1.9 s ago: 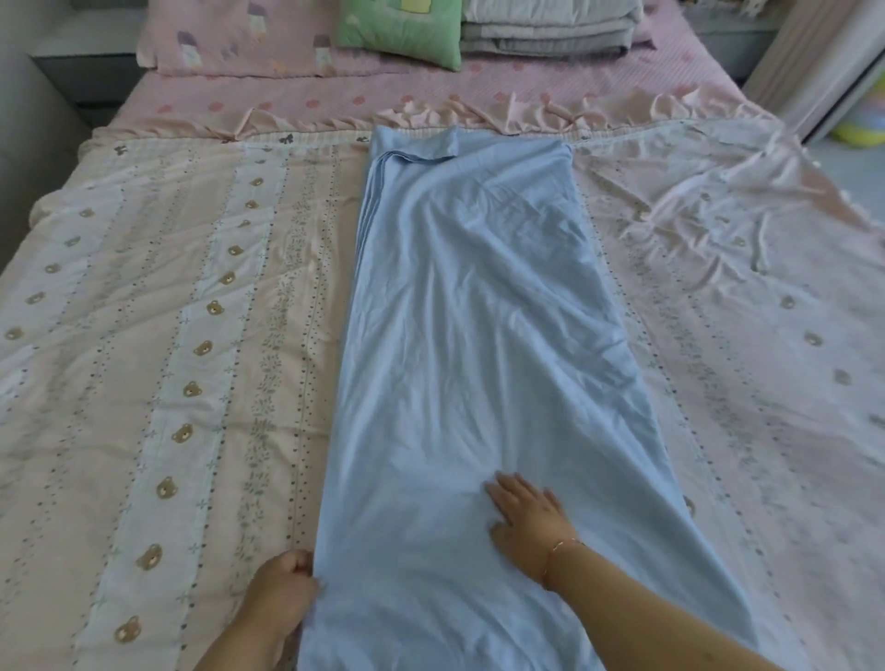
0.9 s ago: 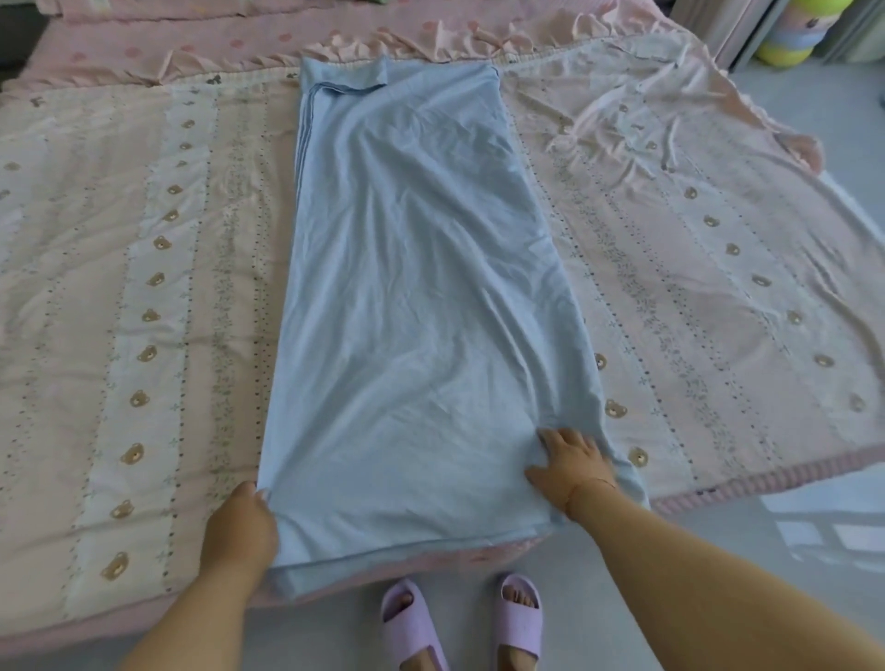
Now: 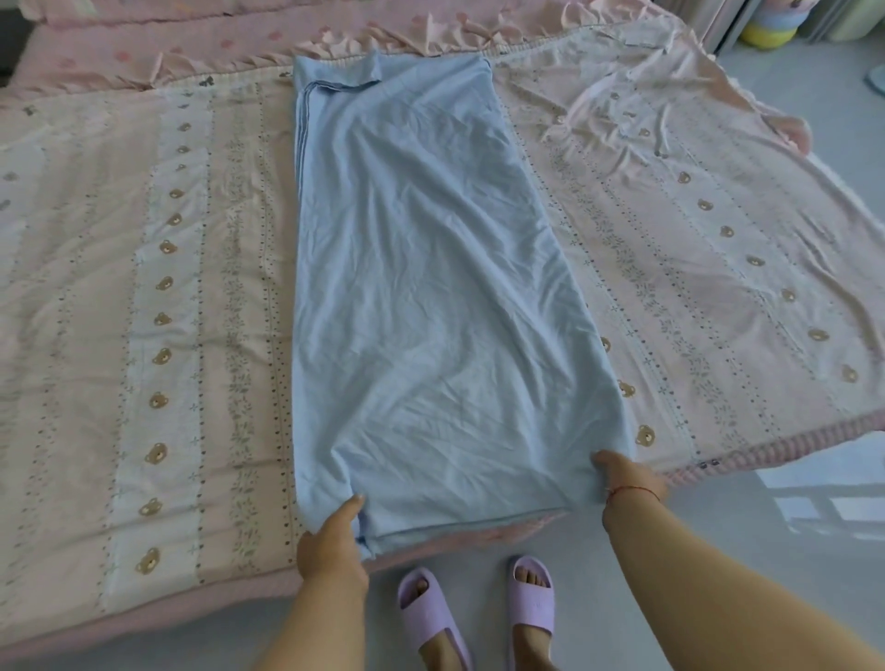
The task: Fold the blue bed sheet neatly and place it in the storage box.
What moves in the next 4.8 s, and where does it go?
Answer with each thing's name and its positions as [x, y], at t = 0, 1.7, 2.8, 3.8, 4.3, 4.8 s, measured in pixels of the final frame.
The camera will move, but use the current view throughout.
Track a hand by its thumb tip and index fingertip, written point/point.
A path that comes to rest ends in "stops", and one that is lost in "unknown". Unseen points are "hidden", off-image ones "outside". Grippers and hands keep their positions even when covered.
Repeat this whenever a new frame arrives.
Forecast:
light blue bed sheet: [436, 284] [423, 241] [420, 242] [423, 156] [436, 189] [429, 239]
left hand: [367, 492]/[344, 512] [294, 123]/[306, 131] [372, 288]/[386, 326] [328, 86]/[308, 79] [283, 55]/[269, 34] [326, 125]/[331, 131]
right hand: [592, 459]/[608, 470] [520, 105]/[516, 117] [494, 263]/[526, 299] [554, 58]/[566, 61] [651, 30]/[660, 9] [545, 99]/[542, 107]

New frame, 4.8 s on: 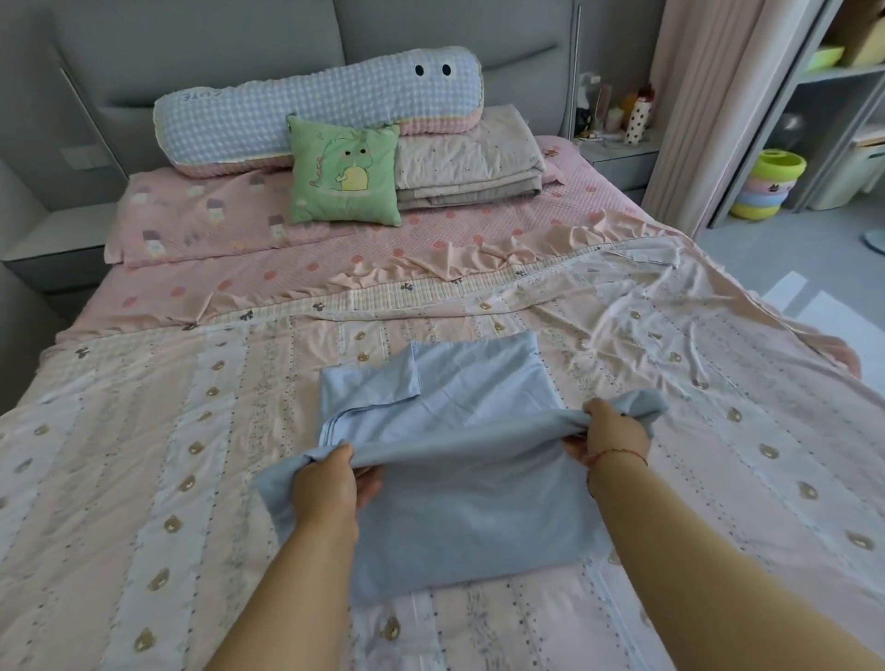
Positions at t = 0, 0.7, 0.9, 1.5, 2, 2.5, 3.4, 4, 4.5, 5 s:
light blue bed sheet: [456, 470] [446, 434] [442, 436] [469, 442] [566, 467] [763, 517] hidden hidden hidden hidden
left hand: [349, 446]/[354, 449] [404, 453]/[372, 443] [378, 441]/[335, 435] [428, 422]/[420, 424] [524, 420]/[499, 417] [704, 405]/[660, 393] unknown
right hand: [583, 409]/[581, 418] [511, 432]/[528, 407] [517, 419]/[558, 394] [525, 438]/[533, 434] [680, 471]/[690, 460] outside unknown

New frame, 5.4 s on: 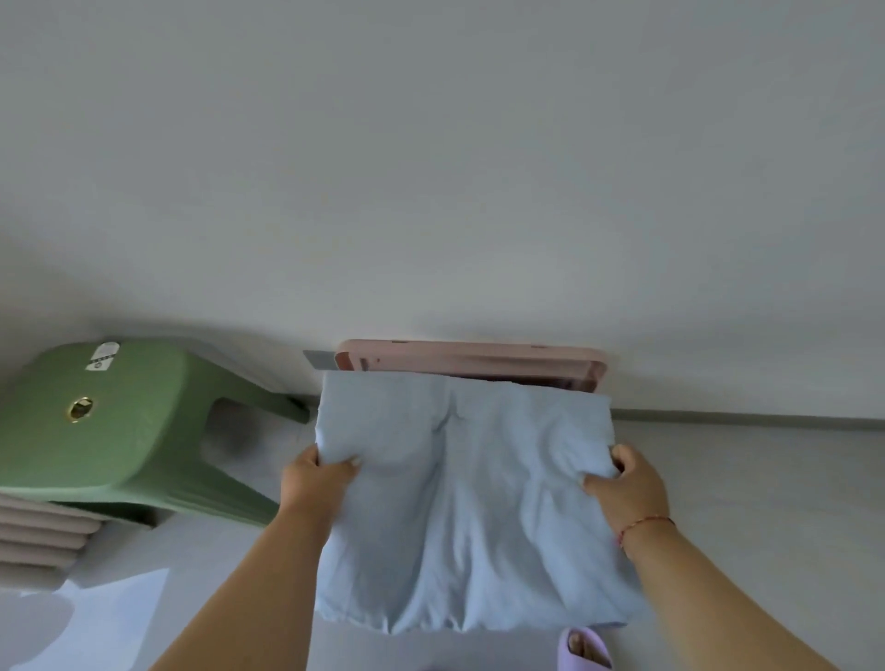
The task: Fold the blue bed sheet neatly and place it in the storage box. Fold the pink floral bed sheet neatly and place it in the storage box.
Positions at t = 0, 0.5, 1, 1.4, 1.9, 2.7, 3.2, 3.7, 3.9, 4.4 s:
left hand: [359, 460]/[345, 449] [383, 473]/[371, 469] [376, 503]/[369, 472] [425, 556]/[393, 528] [440, 504]/[417, 486] [440, 498]/[423, 505] [468, 429]/[459, 460] [884, 265]/[839, 303] outside unknown
right hand: [580, 477]/[596, 469] [553, 489]/[565, 491] [539, 516]/[543, 493] [480, 548]/[491, 544] [480, 484]/[487, 492] [481, 457]/[488, 472] [540, 373]/[532, 407] outside outside unknown

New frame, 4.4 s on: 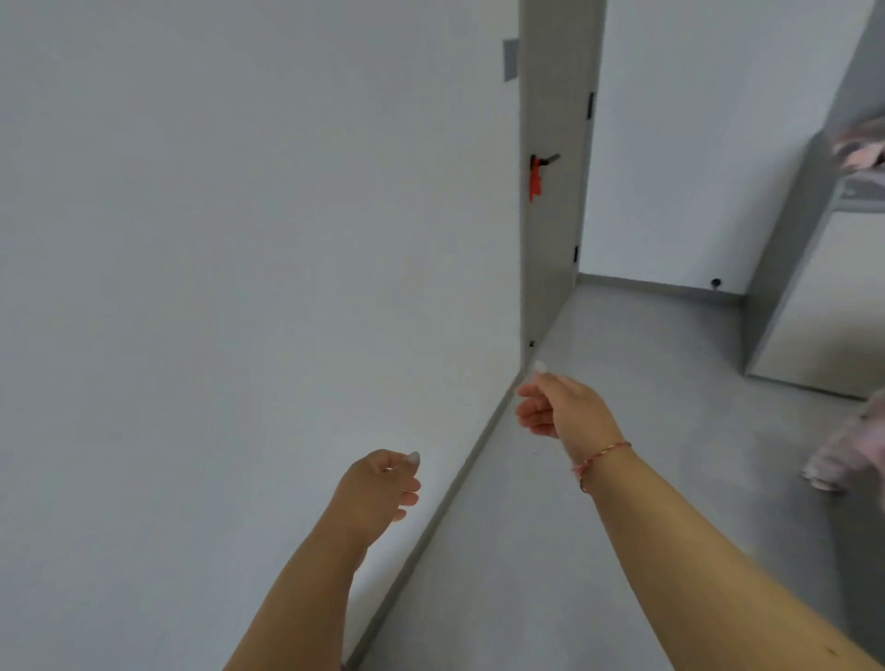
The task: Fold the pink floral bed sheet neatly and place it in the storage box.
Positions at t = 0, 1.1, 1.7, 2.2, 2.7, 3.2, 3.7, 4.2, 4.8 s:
pink floral bed sheet: [850, 450] [850, 450] [850, 450] [850, 450] [850, 450] [850, 450] outside outside outside
left hand: [414, 450]/[416, 468] outside outside outside outside outside outside outside outside
right hand: [536, 366]/[517, 395] outside outside outside outside outside outside outside outside

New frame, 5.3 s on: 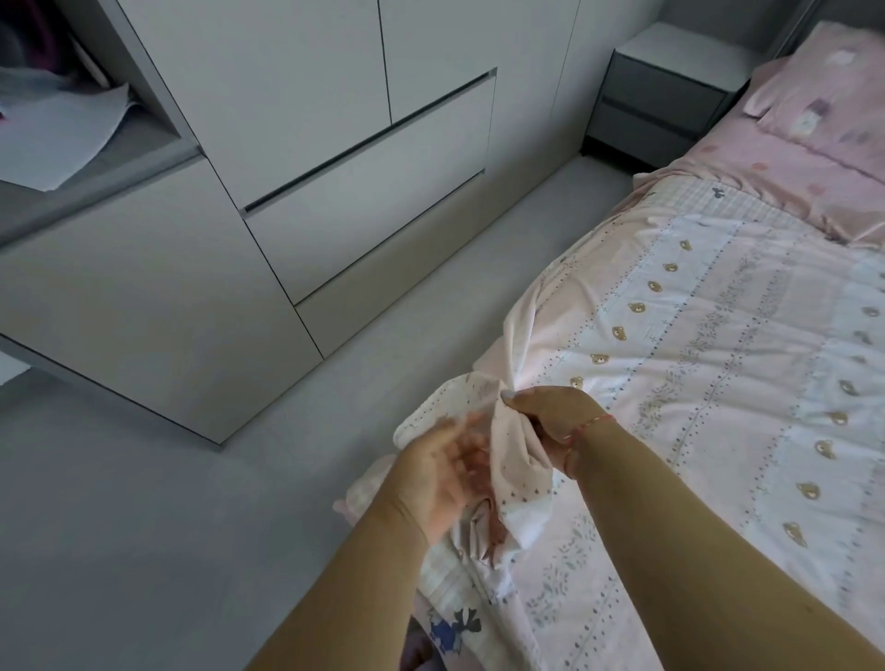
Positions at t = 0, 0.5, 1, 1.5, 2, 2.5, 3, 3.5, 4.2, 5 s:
pink floral bed sheet: [705, 408] [684, 409] [671, 405] [651, 401] [657, 351] [594, 411] [685, 375] [859, 478] outside hidden
left hand: [483, 424]/[497, 417] [478, 394]/[461, 425] [457, 414]/[449, 421] [346, 326]/[382, 344] [389, 311]/[403, 323] [266, 255]/[308, 266] [244, 97]/[310, 143] [522, 172]/[557, 216] unknown
right hand: [499, 401]/[498, 409] [476, 497]/[498, 488] [479, 497]/[497, 492] [467, 492]/[473, 491] [449, 332]/[424, 284] [461, 312]/[460, 299] [601, 175]/[614, 167] [754, 199]/[774, 189] outside unknown

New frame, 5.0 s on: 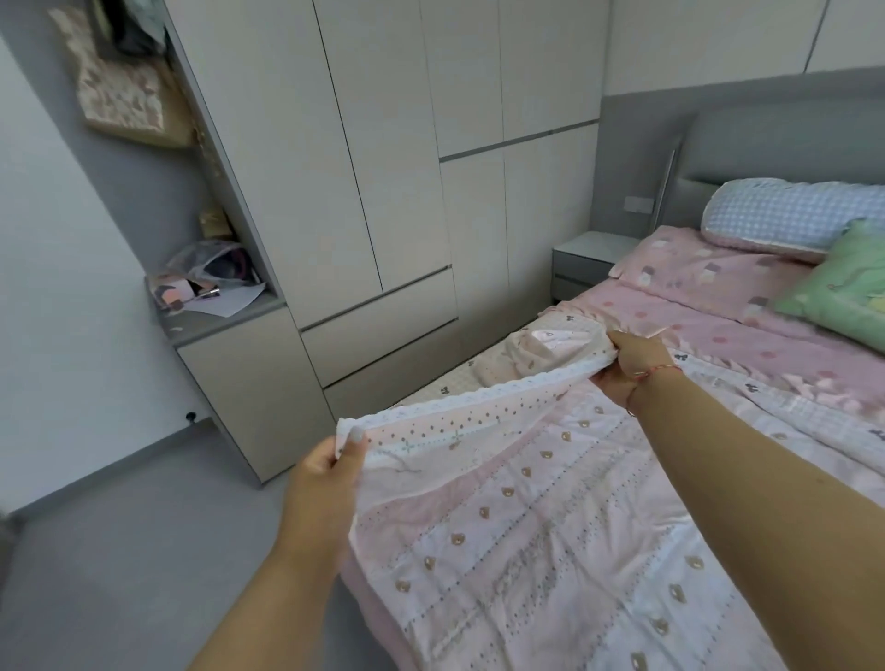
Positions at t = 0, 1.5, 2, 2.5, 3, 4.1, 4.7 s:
pink floral bed sheet: [595, 505] outside hidden hidden hidden hidden hidden
right hand: [604, 332]/[591, 327] outside outside unknown

